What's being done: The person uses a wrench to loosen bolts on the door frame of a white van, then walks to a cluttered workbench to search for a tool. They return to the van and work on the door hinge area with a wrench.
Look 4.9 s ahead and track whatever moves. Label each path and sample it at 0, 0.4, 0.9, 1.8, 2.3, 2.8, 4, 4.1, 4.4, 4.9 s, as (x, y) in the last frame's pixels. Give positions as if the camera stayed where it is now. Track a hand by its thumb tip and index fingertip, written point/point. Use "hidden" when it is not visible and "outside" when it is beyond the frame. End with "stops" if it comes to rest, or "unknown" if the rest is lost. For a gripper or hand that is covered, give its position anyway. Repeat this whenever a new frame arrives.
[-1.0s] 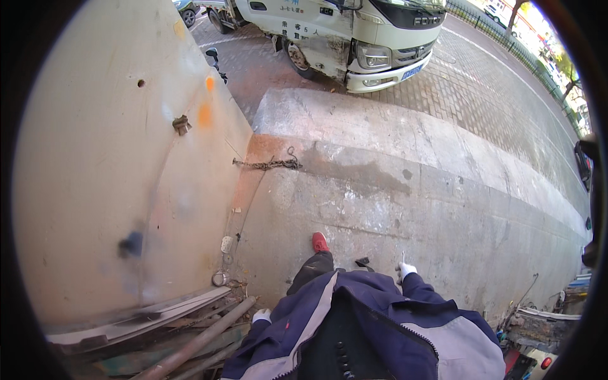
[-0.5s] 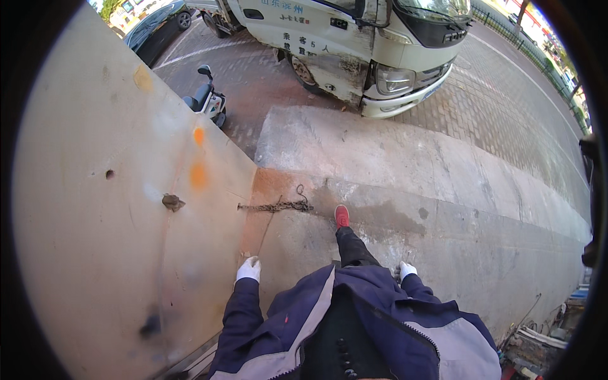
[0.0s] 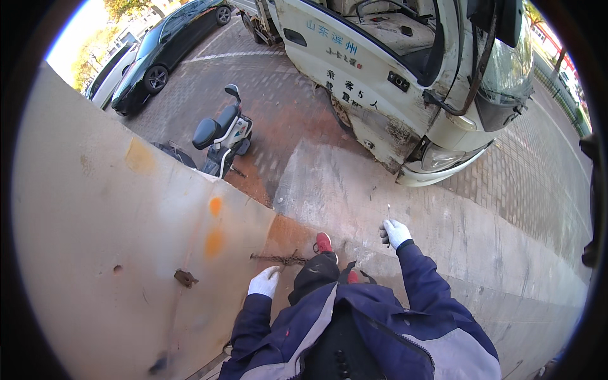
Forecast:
small metal wrench: (389, 222) (319, 155) (255, 124) (252, 58) (291, 30) hidden (354, 111) (357, 114) (375, 132) (384, 153)
white van front door: (353, 76) (353, 76) (353, 76) (357, 51) (366, 60) (294, 62) (342, 109) (344, 110) (353, 127) (356, 153)
left hand: (277, 273)/(277, 267) (302, 156)/(307, 153) (242, 116)/(253, 118) (253, 56)/(258, 60) (288, 28)/(294, 31) (272, 40)/(272, 43) (352, 109)/(350, 115) (357, 112)/(355, 118) (372, 130)/(376, 136) (380, 151)/(380, 156)
right hand: (384, 223)/(381, 231) (320, 160)/(325, 166) (302, 77)/(304, 75) (333, 8)/(338, 8) (335, 9)/(343, 14) (246, 36)/(256, 40) (292, 92)/(297, 92) (287, 95)/(293, 95) (264, 113)/(258, 120) (227, 123)/(219, 134)

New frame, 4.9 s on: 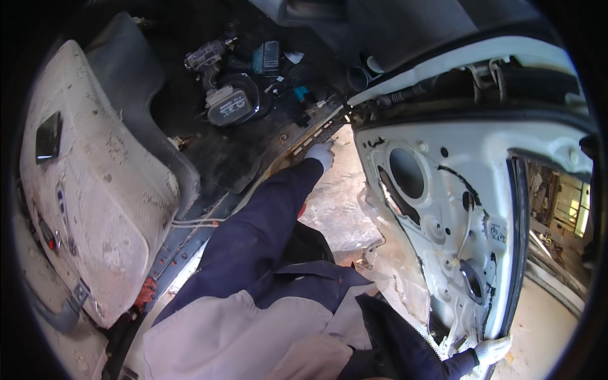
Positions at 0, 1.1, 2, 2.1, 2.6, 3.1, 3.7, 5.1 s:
small metal wrench: (330, 145) (364, 127) (364, 124) (365, 123) (364, 122) hidden hidden hidden
white van front door: (451, 214) (470, 230) (486, 239) (486, 239) (489, 239) (486, 234) (473, 225) (491, 246)
left hand: (330, 154)/(335, 152) (362, 127)/(364, 132) (358, 132)/(367, 126) (358, 132)/(367, 126) (360, 133)/(365, 127) (361, 130)/(364, 128) (359, 128)/(358, 127) (353, 131)/(363, 122)
right hand: (506, 337)/(511, 333) (517, 343)/(518, 345) (518, 349)/(522, 350) (518, 349)/(524, 350) (518, 346)/(524, 347) (519, 341)/(526, 343) (515, 344)/(521, 345) (518, 351)/(528, 350)

